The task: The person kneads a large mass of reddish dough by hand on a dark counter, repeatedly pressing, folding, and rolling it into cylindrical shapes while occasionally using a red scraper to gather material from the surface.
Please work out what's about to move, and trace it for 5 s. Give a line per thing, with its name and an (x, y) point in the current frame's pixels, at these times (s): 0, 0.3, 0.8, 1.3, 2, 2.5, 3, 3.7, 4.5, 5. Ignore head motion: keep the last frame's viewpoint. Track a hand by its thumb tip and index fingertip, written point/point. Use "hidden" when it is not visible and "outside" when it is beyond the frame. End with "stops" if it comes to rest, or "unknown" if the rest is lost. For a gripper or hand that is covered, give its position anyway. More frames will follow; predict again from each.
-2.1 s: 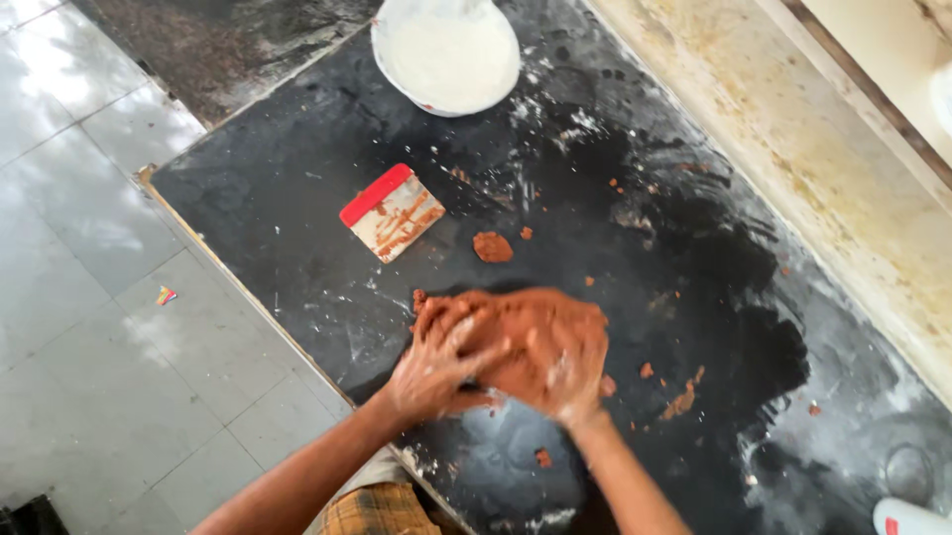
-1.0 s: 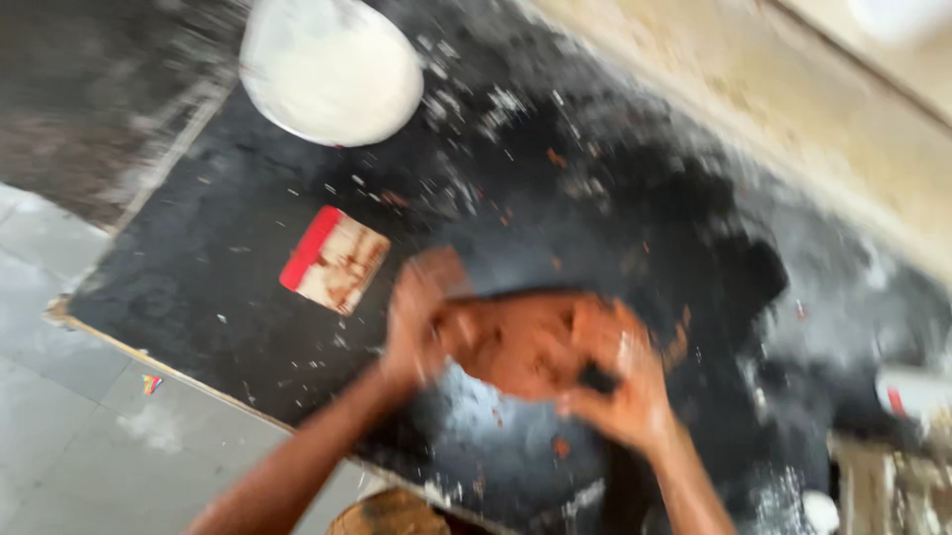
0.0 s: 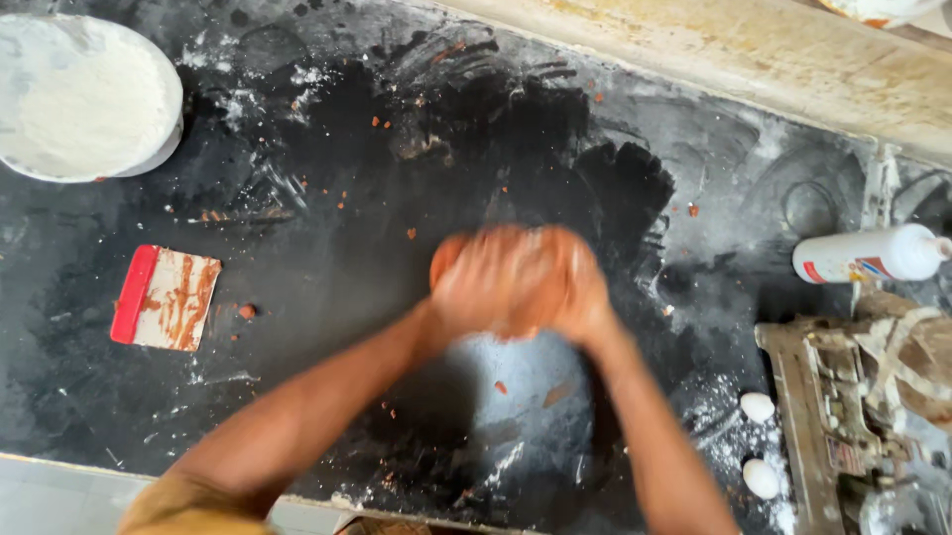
large reddish dough mass: (513, 279) (510, 291) (507, 310) (544, 360) (588, 333) (499, 397) (451, 425) (282, 417) (342, 231) (389, 185)
left hand: (536, 310)/(549, 257) (521, 351)/(552, 277) (499, 331)/(506, 283) (549, 410)/(573, 364) (639, 315)/(614, 272) (521, 496)/(496, 411) (499, 517)/(455, 436) (287, 499)/(233, 448) (351, 246)/(304, 199) (412, 200)/(394, 147)
right hand: (522, 305)/(547, 246) (513, 320)/(561, 253) (534, 309)/(547, 274) (523, 397)/(579, 338) (665, 313)/(674, 287) (490, 463)/(503, 420) (465, 493)/(486, 405) (232, 456)/(236, 413) (371, 198)/(366, 175) (389, 218)/(417, 145)

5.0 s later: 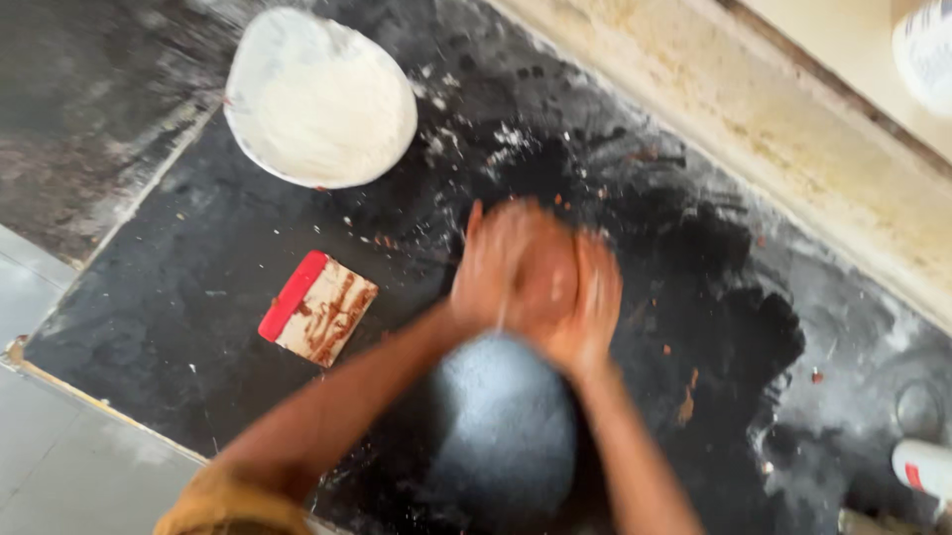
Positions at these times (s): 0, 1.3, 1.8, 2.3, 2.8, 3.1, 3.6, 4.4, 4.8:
large reddish dough mass: (540, 275) (633, 355) (649, 410) outside (630, 506) (613, 525) (609, 509) (609, 511) outside
left hand: (555, 294)/(558, 245) (623, 374)/(645, 340) (637, 381)/(653, 346) outside outside/(632, 466) (575, 470)/(565, 416) (605, 472)/(581, 416) (623, 521)/(601, 454) outside
right hand: (531, 304)/(584, 252) (643, 379)/(665, 357) (662, 450)/(702, 426) outside (611, 521)/(681, 507) outside outside/(678, 494) outside/(670, 506) outside

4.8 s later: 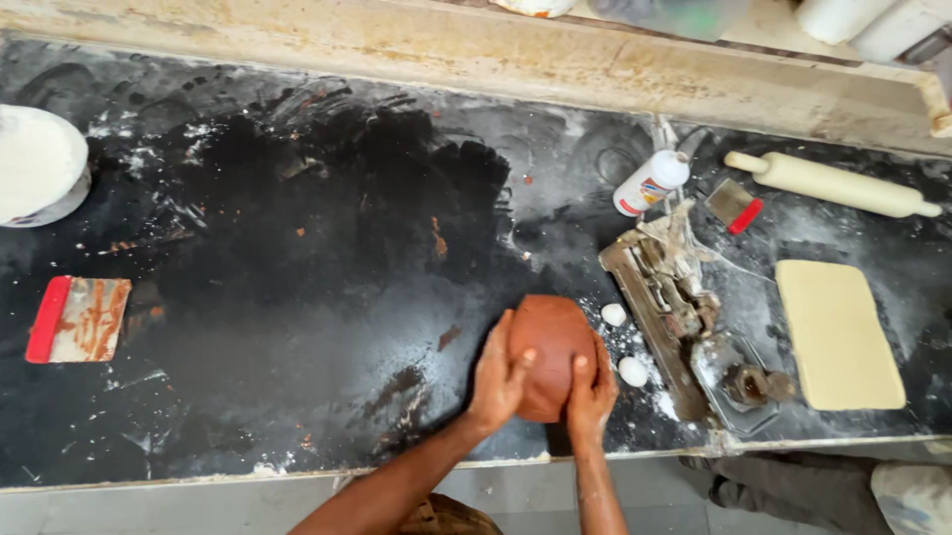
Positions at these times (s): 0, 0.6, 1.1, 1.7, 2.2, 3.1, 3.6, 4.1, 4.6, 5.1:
large reddish dough mass: (547, 357) (552, 369) (552, 371) (568, 374) stops
red-handled dough scraper: (79, 320) (79, 320) (79, 320) (79, 320) (79, 320) (126, 345) (32, 404) (109, 345) (407, 180) (582, 252)
left hand: (529, 349)/(501, 312) (223, 436)/(234, 416) (136, 474)/(157, 458) outside/(26, 524) (7, 487)/(28, 470) (98, 348)/(90, 334) (35, 408)/(33, 397) (112, 343)/(77, 338) (414, 180)/(394, 169) (572, 236)/(549, 222)
right hand: (576, 355)/(587, 334) (551, 408)/(583, 347) (526, 437)/(567, 377) (462, 432)/(473, 413) (380, 399)/(383, 377) (363, 416)/(365, 392) (323, 436)/(327, 411) (370, 433)/(372, 410) (499, 467)/(510, 443) (498, 474)/(510, 446)

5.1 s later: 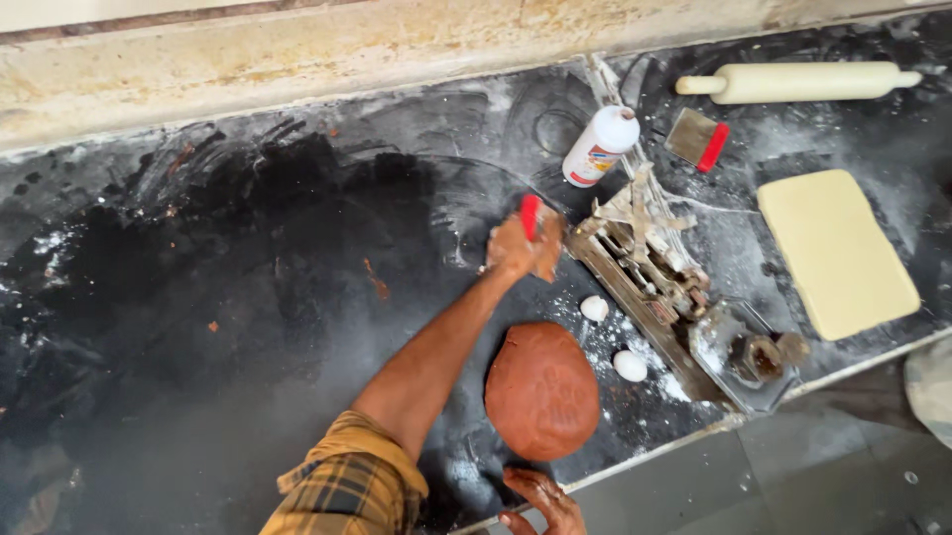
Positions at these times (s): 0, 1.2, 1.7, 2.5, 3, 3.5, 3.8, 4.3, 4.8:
red-handled dough scraper: (541, 238) outside outside outside outside outside outside hidden hidden
left hand: (526, 222)/(497, 209) outside outside outside/(445, 531) outside outside outside (503, 528)/(516, 463) (530, 459)/(535, 415)
right hand: (504, 512)/(510, 480) outside outside outside outside outside/(449, 530) outside (529, 503)/(585, 457) (540, 463)/(554, 423)

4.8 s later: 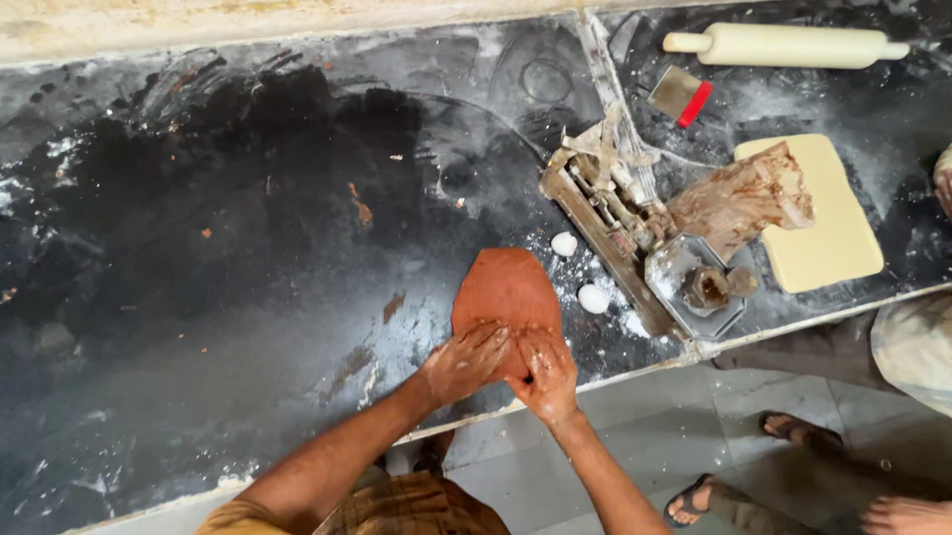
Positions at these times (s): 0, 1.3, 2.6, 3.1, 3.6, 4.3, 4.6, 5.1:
large reddish dough mass: (506, 305) (515, 297) (524, 315) stops
smaller reddish dough portion: hidden (515, 367) (330, 349) (308, 328) (326, 365) (331, 353) (334, 349) (331, 362)
left hand: (499, 376)/(506, 336) (503, 358)/(484, 344) (355, 369)/(312, 305) (330, 351)/(291, 295) (350, 380)/(317, 339) (356, 368)/(321, 315) (364, 364)/(328, 321) (346, 384)/(320, 329)
right hand: (508, 379)/(519, 339) (501, 366)/(544, 341) (329, 351)/(324, 306) (330, 374)/(309, 306) (328, 381)/(322, 334) (338, 360)/(332, 328) (339, 363)/(341, 331) (341, 388)/(332, 335)

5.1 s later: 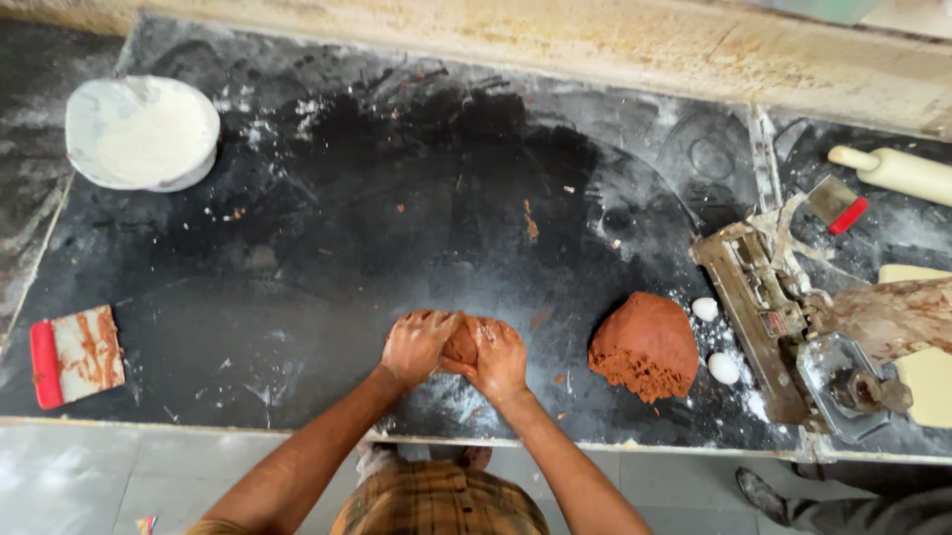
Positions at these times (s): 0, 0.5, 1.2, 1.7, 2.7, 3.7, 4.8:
smaller reddish dough portion: (460, 345) (452, 339) (455, 320) (452, 354) (451, 298) (449, 395) (443, 354)
left hand: (470, 368)/(460, 313) (412, 323)/(406, 284) (476, 337)/(450, 307) (479, 368)/(453, 332) (477, 318)/(451, 278) (463, 447)/(447, 385) (485, 393)/(465, 327)
right hand: (458, 372)/(468, 321) (500, 333)/(505, 296) (456, 330)/(457, 311) (453, 361)/(459, 336) (456, 314)/(463, 282) (451, 438)/(462, 386) (467, 365)/(482, 318)

